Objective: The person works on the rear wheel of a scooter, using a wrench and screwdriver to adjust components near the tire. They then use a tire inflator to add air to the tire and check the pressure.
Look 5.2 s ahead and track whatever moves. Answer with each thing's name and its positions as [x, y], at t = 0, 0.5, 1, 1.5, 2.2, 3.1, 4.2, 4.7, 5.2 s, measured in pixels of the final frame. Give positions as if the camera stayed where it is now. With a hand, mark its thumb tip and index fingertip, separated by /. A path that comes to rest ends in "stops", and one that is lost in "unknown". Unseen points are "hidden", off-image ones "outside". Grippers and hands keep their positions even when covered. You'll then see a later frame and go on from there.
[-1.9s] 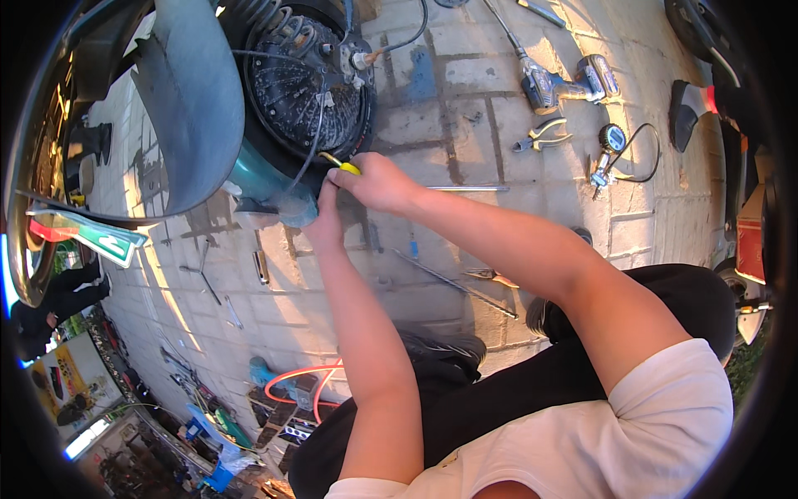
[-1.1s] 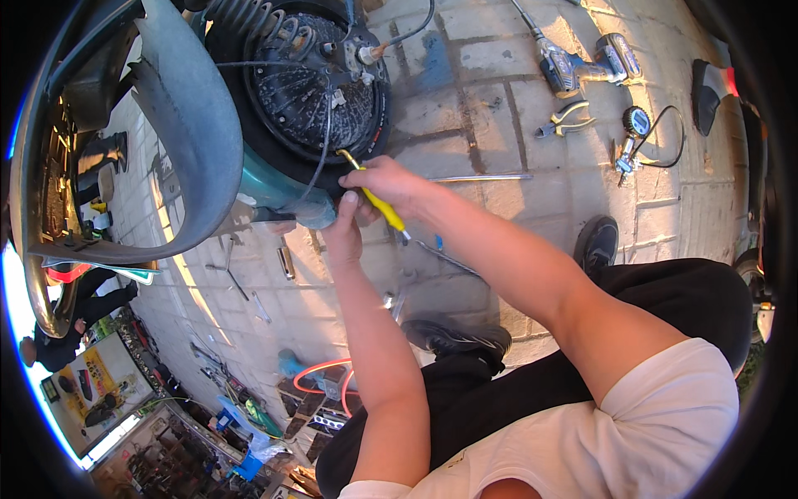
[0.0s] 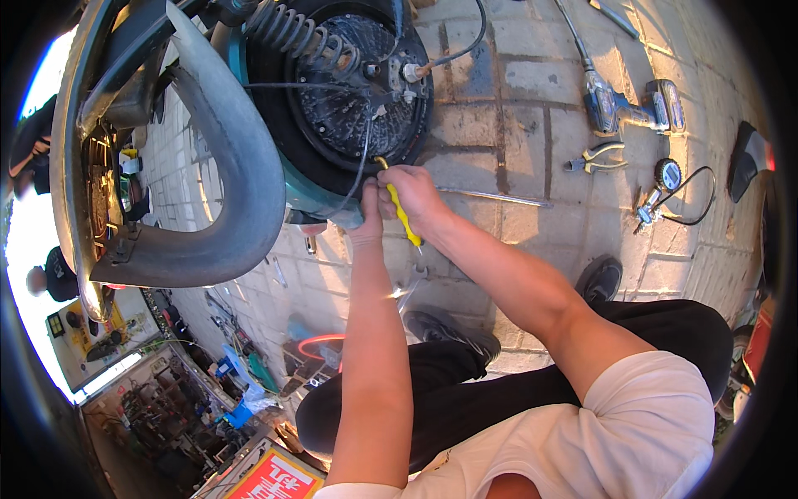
yellow-handled valve tool: [400, 210] [406, 204] [418, 194] [418, 190] [422, 187] [418, 185] [420, 188] stops
left hand: [371, 183]/[373, 185] [372, 179]/[366, 181] [374, 175]/[362, 171] [389, 161]/[372, 158] [380, 167]/[376, 163] [403, 169]/[417, 158] [400, 175]/[413, 162] [398, 177]/[417, 166] [401, 181]/[414, 170]
right hand: [381, 174]/[380, 184] [382, 166]/[382, 175] [396, 170]/[400, 184] [401, 166]/[403, 175] [406, 184]/[418, 181] [419, 206]/[427, 206] [419, 205]/[426, 205] [417, 211]/[423, 211] [418, 212]/[426, 214]

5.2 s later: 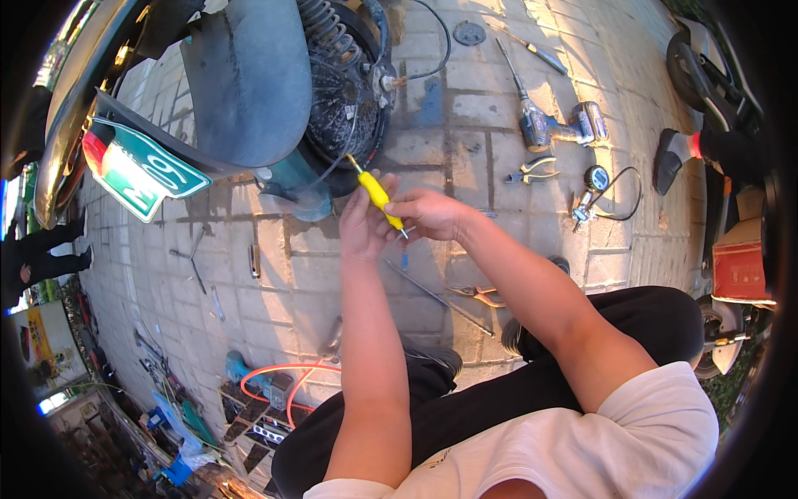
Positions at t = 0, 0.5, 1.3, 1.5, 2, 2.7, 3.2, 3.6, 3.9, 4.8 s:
yellow-handled valve tool: [378, 197] [379, 197] [292, 448] [300, 445] hidden hidden hidden hidden hidden hidden
dark steel tire lever: [440, 299] [440, 299] [440, 299] [440, 299] [440, 299] [437, 299] [429, 244] [463, 207] [462, 196] [399, 200]
left hand: [362, 187]/[374, 179] [360, 186]/[378, 179] [272, 431]/[281, 429] [298, 441]/[302, 441] [289, 400]/[290, 394] [341, 175]/[316, 172] [341, 183]/[325, 177] [400, 186]/[405, 189] [391, 208]/[391, 210] [338, 180]/[317, 175]
right hand: [381, 212]/[386, 217] [377, 213]/[385, 218] [398, 266]/[406, 261] [404, 258]/[412, 251] [408, 255]/[416, 244] [453, 309]/[452, 305] [459, 265]/[459, 259] [500, 225]/[499, 217] [498, 219]/[499, 216] [418, 221]/[423, 216]

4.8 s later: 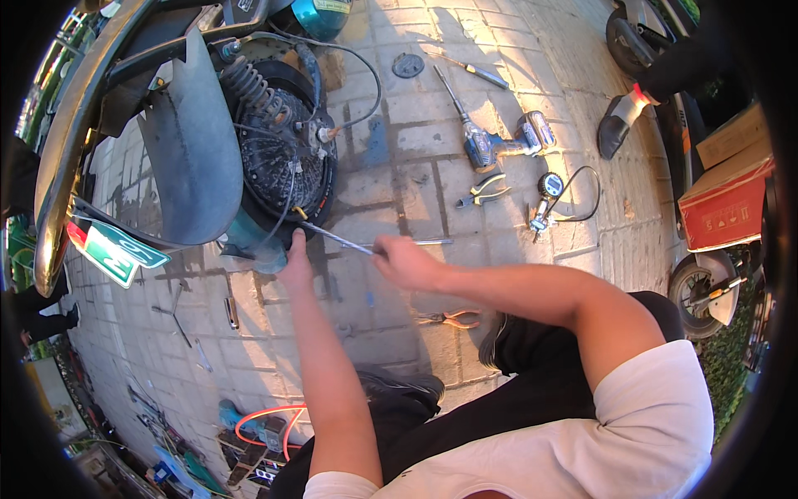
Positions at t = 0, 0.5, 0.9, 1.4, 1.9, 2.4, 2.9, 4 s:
dark steel tire lever: [350, 243] [369, 236] [364, 216] [362, 197] [362, 167] [374, 196] [377, 249] [380, 314]
left hand: [296, 229]/[277, 226] [297, 232]/[277, 230] [297, 240]/[277, 234] [300, 245]/[280, 236] [285, 242]/[270, 240] [272, 226]/[252, 235] [291, 221]/[271, 240] [305, 210]/[272, 217]
right hand: [373, 259]/[378, 254] [425, 258]/[414, 246] [427, 224]/[423, 218] [422, 190]/[421, 183] [393, 158]/[399, 144] [411, 199]/[411, 193] [411, 282]/[413, 274] [307, 213]/[306, 204]

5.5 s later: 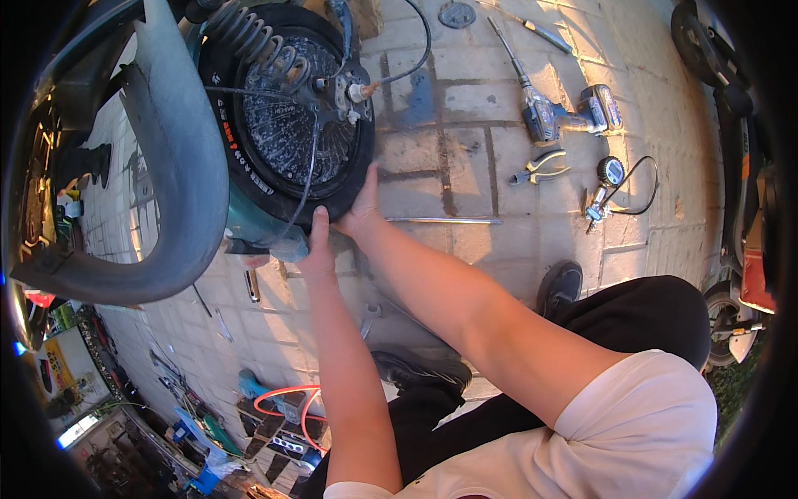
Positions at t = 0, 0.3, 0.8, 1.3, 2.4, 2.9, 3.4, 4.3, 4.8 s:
left hand: [319, 209]/[290, 199] [314, 209]/[284, 203] [312, 205]/[288, 208] [313, 190]/[293, 211] [326, 209]/[291, 222] [297, 210]/[277, 209] [310, 193]/[298, 208] [333, 207]/[305, 205] [328, 202]/[289, 206]
right hand: [376, 161]/[329, 161] [374, 165]/[333, 163] [366, 162]/[332, 170] [363, 167]/[331, 180] [366, 162]/[331, 181] [375, 155]/[328, 157] [373, 155]/[334, 163] [372, 211]/[372, 233] [442, 223]/[442, 218]

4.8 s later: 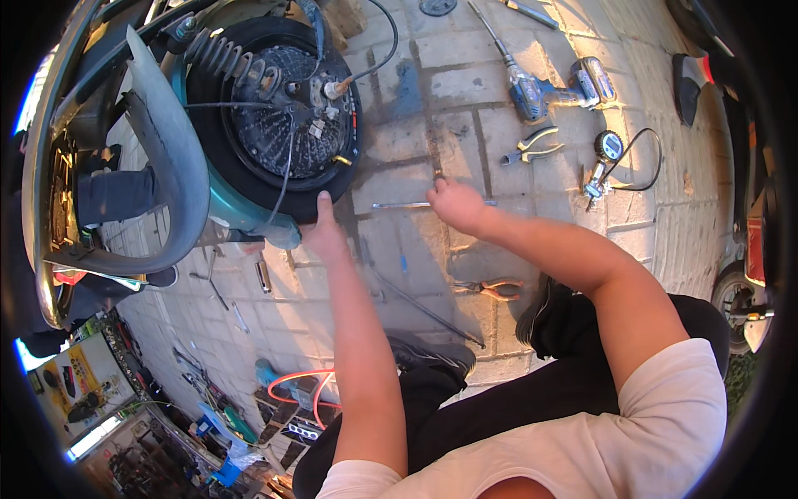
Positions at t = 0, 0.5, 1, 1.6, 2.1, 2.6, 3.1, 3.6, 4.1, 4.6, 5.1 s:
shiny steel tire lever: [433, 205] [394, 203] [372, 206] [366, 195] [371, 189] [384, 190] [383, 173] [376, 160] [373, 152] [373, 147] [387, 187]
scooter rear wheel: [277, 119] [281, 125] [288, 135] stops
left hand: [322, 193]/[290, 200] [324, 192]/[303, 193] [326, 191]/[306, 188] [331, 189]/[311, 184] [338, 190]/[316, 184] [329, 177]/[300, 180] [321, 184]/[289, 188] [314, 185]/[284, 190] [314, 187]/[282, 187] [311, 190]/[285, 189] [322, 180]/[299, 194]
right hand: [439, 208]/[439, 203] [437, 221]/[435, 215] [406, 226]/[406, 220] [401, 208]/[406, 207] [418, 197]/[420, 190] [430, 202]/[440, 199] [434, 175]/[441, 166] [423, 148]/[431, 140] [419, 136]/[423, 125] [412, 132]/[419, 119] [428, 198]/[440, 193]

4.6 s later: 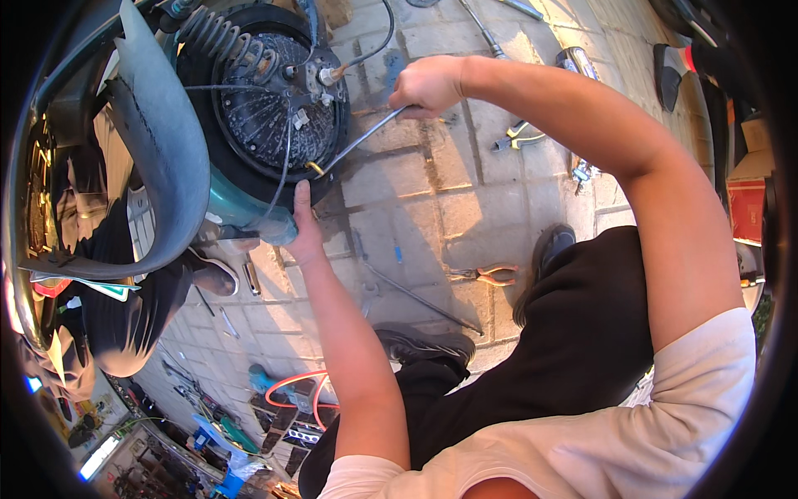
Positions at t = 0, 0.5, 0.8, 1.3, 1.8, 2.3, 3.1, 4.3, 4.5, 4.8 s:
shiny steel tire lever: [365, 136] [380, 176] [375, 210] [426, 257] [428, 300] stops
scooter rear wheel: [274, 110] [274, 110] [274, 110] [274, 110] [274, 110] [292, 148] [222, 91] stops
small paper slip: hidden hidden hidden hidden hidden hidden hidden [27, 199] [39, 175] [46, 168]
left hand: [303, 182]/[273, 184] [313, 172]/[288, 188] [316, 164]/[283, 188] [321, 154]/[289, 179] [280, 213]/[277, 198] [260, 189]/[262, 172] [433, 142]/[458, 141] unknown
right hand: [405, 120]/[412, 107] [424, 186]/[435, 180] [417, 230]/[427, 230] [464, 291]/[472, 290] [326, 160]/[319, 130] [306, 174]/[296, 109] [436, 108]/[425, 91] unknown

